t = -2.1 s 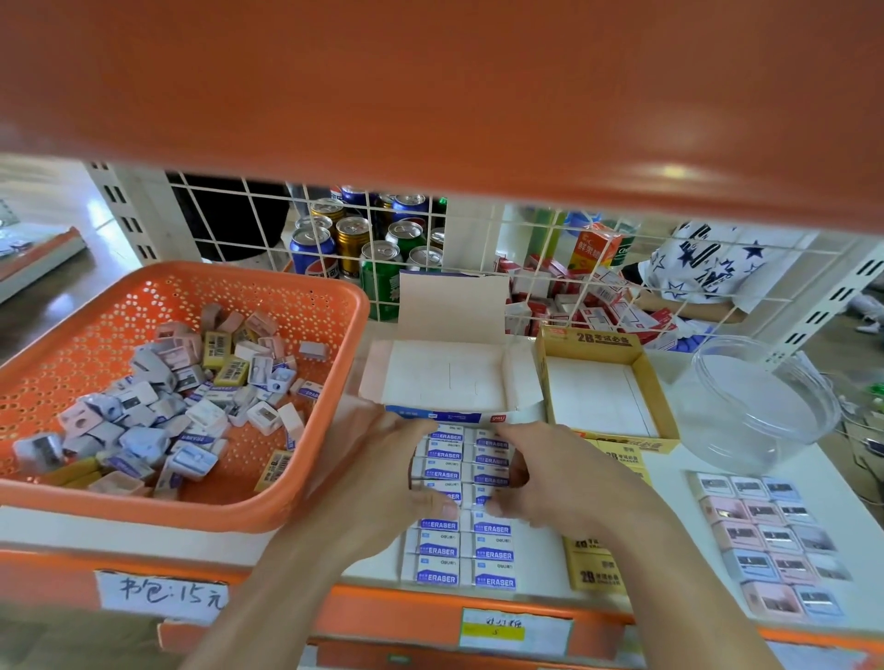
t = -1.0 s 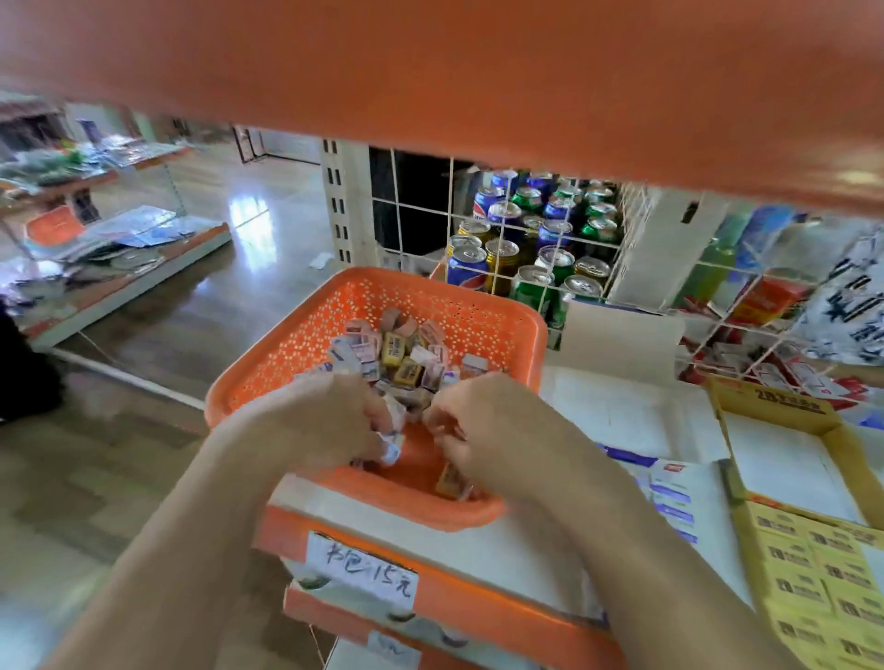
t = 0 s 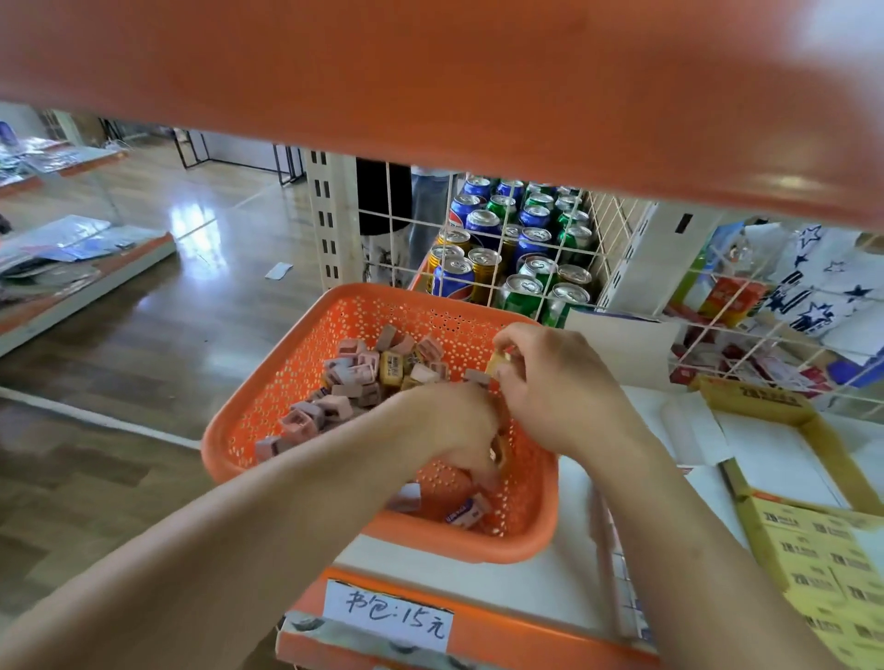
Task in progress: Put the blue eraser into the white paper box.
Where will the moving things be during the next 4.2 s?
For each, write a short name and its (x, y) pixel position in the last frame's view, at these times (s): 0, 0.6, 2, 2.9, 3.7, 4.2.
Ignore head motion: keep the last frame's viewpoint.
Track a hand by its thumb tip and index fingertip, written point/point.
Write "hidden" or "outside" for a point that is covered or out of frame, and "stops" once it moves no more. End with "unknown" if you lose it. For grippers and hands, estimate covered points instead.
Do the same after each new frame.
yellow 2B eraser: (497, 363) (568, 388) outside outside outside outside
yellow 2B eraser: (497, 450) (517, 398) (833, 596) (875, 635) outside (862, 638)
left hand: (504, 472)/(491, 438) (548, 439)/(531, 392) (852, 618)/(847, 569) outside outside/(868, 582) outside/(861, 597)
right hand: (503, 355)/(490, 340) (569, 384)/(552, 358) outside (882, 625)/outside (881, 627)/outside outside

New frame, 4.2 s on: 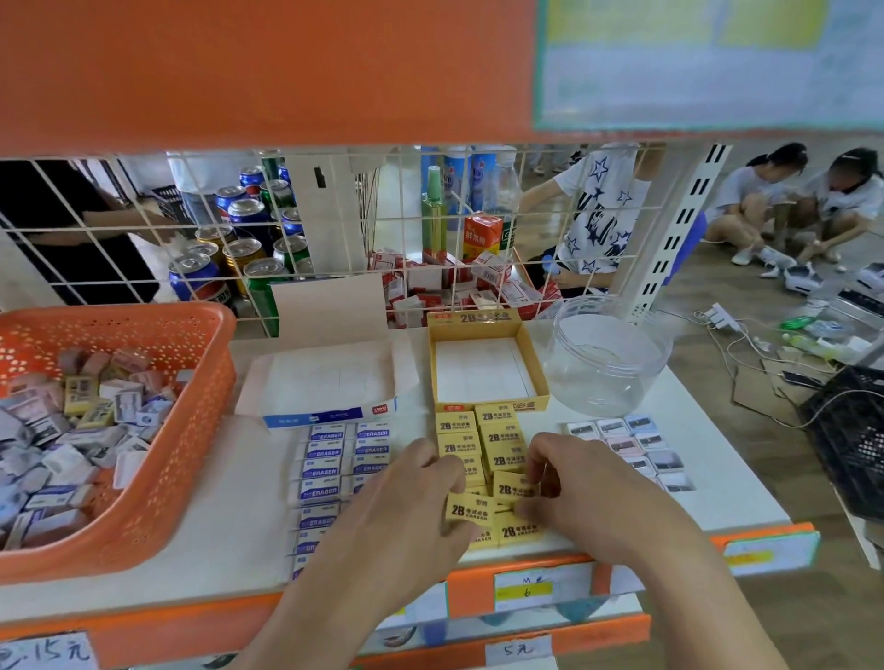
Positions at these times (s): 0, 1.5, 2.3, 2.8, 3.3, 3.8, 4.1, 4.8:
yellow 2B eraser: (80, 395) (80, 395) (80, 395) (80, 393) (80, 391) (80, 388) (25, 358) (399, 482)
yellow 2B eraser: (97, 416) (97, 416) (97, 416) (97, 416) (91, 399) (85, 378) (80, 362) (440, 478)
left hand: (494, 509)/(477, 475) (492, 506)/(458, 410) (263, 427)/(256, 371) (23, 439)/(44, 416) (63, 427)/(94, 386) (67, 404)/(77, 364) (48, 379)/(8, 355) (421, 502)/(394, 489)
right hand: (510, 498)/(529, 481) (506, 493)/(486, 415) (286, 424)/(273, 389) (88, 455)/(108, 444) (120, 421)/(103, 408) (111, 403)/(112, 396) (73, 357)/(90, 345) (447, 449)/(453, 475)

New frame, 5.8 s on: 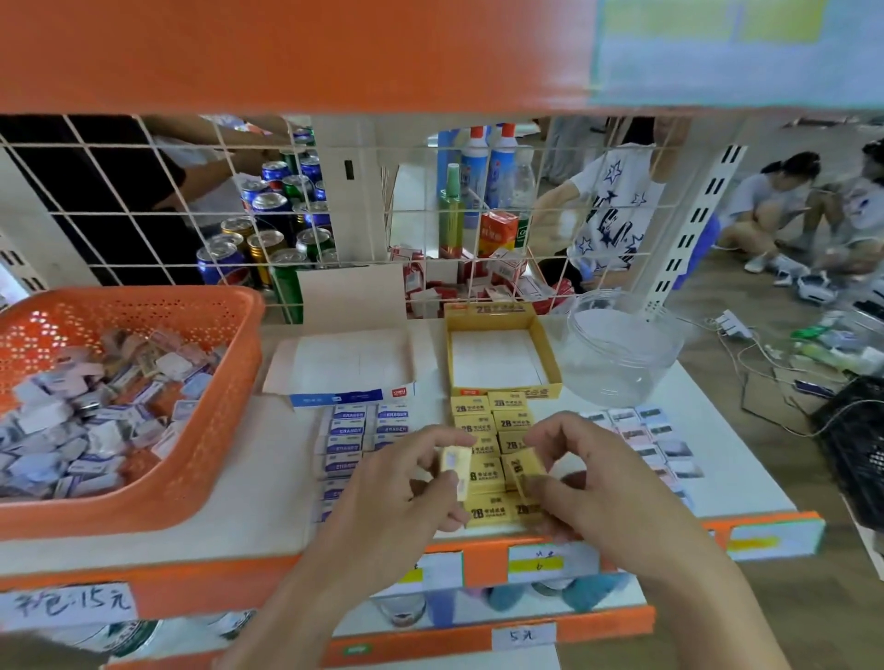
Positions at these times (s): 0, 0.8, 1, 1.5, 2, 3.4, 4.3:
yellow 2B eraser: (454, 471) (486, 504) (490, 502) (481, 501) (486, 501) (486, 501) hidden
yellow 2B eraser: (526, 471) (531, 499) (532, 498) (530, 496) (532, 496) (532, 496) hidden
left hand: (456, 463)/(485, 442) (504, 488)/(473, 488) (499, 476)/(468, 487) (503, 505)/(481, 471) (512, 487)/(482, 425) (485, 423)/(477, 388) (48, 455)/(83, 438)
right hand: (526, 473)/(521, 454) (529, 492)/(531, 493) (524, 512)/(526, 473) (536, 507)/(508, 433) (522, 442)/(507, 394) (519, 420)/(502, 391) (125, 405)/(136, 399)

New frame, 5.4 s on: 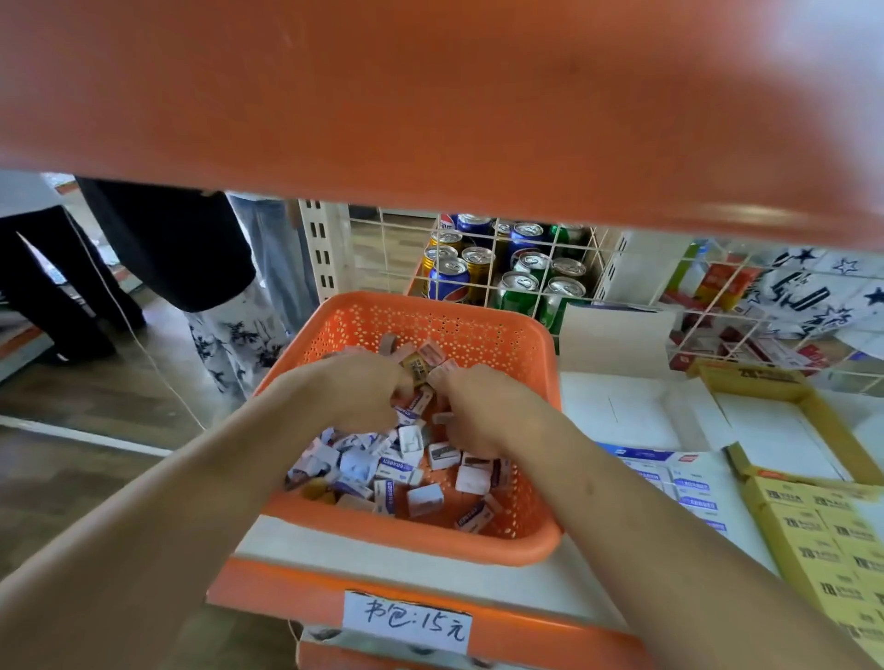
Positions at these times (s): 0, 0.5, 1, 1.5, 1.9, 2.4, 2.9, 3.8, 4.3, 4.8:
blue and white eraser: hidden (478, 346) (725, 483) (770, 541) (768, 550) (749, 573) (737, 568) (745, 550) hidden hidden
blue and white eraser: hidden hidden (731, 469) (716, 521) (679, 547) (704, 582) (681, 565) (682, 560) hidden hidden
left hand: (388, 413)/(405, 400) (409, 420)/(405, 410) (720, 478)/(741, 457) (738, 524)/(722, 500) (680, 537)/(690, 511) (693, 564)/(693, 554) (683, 567)/(661, 558) (675, 570)/(671, 556) (577, 451)/(570, 435) (420, 385)/(415, 387)
right hand: (452, 413)/(442, 401) (484, 344)/(469, 335) (698, 497)/(703, 476) (752, 542)/(760, 530) (757, 532)/(759, 521) (725, 569)/(741, 567) (712, 556)/(702, 537) (713, 547)/(703, 517) (630, 447)/(610, 421) (480, 411)/(466, 399)

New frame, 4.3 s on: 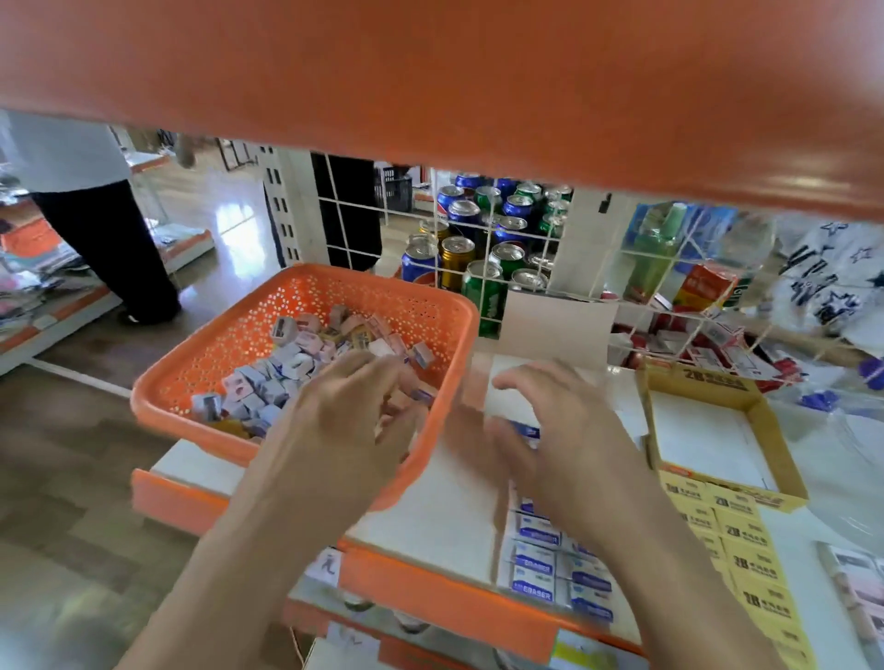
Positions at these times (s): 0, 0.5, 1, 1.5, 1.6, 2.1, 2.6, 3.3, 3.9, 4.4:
blue and white eraser: hidden hidden hidden (378, 327) (398, 321) (569, 437) (587, 566) stops
blue and white eraser: hidden hidden hidden (342, 347) (347, 335) (543, 457) (529, 552) (535, 551) stops
left hand: (423, 402)/(423, 390) (342, 348)/(345, 352) (347, 384)/(353, 376) (342, 374)/(363, 336) (353, 365)/(371, 321) (555, 477)/(554, 444) (535, 570)/(532, 526) (528, 562)/(508, 537) (531, 559)/(513, 541) (541, 551)/(513, 535)
right hand: (484, 409)/(473, 384) (391, 375)/(385, 365) (389, 401)/(377, 377) (365, 325)/(367, 316) (386, 323)/(381, 301) (565, 455)/(553, 422) (589, 560)/(591, 571) (582, 564)/(594, 551) (582, 561)/(581, 551) (576, 529)/(589, 526)

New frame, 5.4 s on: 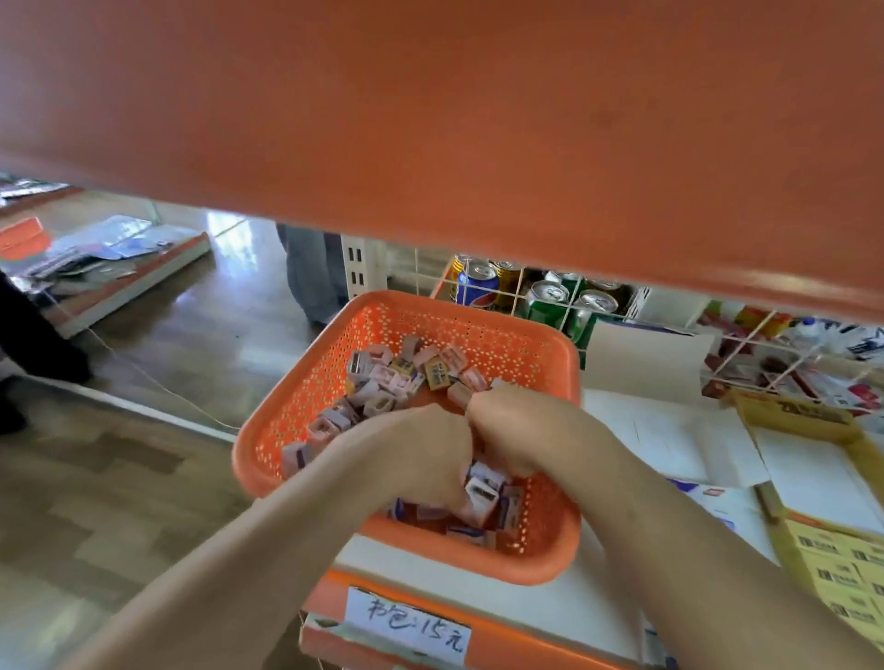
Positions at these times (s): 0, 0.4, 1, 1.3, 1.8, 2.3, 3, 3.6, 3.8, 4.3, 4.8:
blue and white eraser: hidden hidden (537, 396) (662, 437) (804, 626) outside outside outside outside hidden hidden
blue and white eraser: hidden hidden (497, 482) (592, 448) (721, 584) (705, 668) (699, 664) (713, 669) (712, 664) (712, 664) hidden
right hand: (496, 446)/(478, 437) (485, 464)/(460, 427) (528, 380)/(539, 369) (646, 441)/(643, 418) (762, 637)/(778, 613) outside outside/(761, 660) (766, 642)/(762, 623) (772, 595)/(744, 530) (655, 493)/(635, 436) (467, 453)/(464, 441)

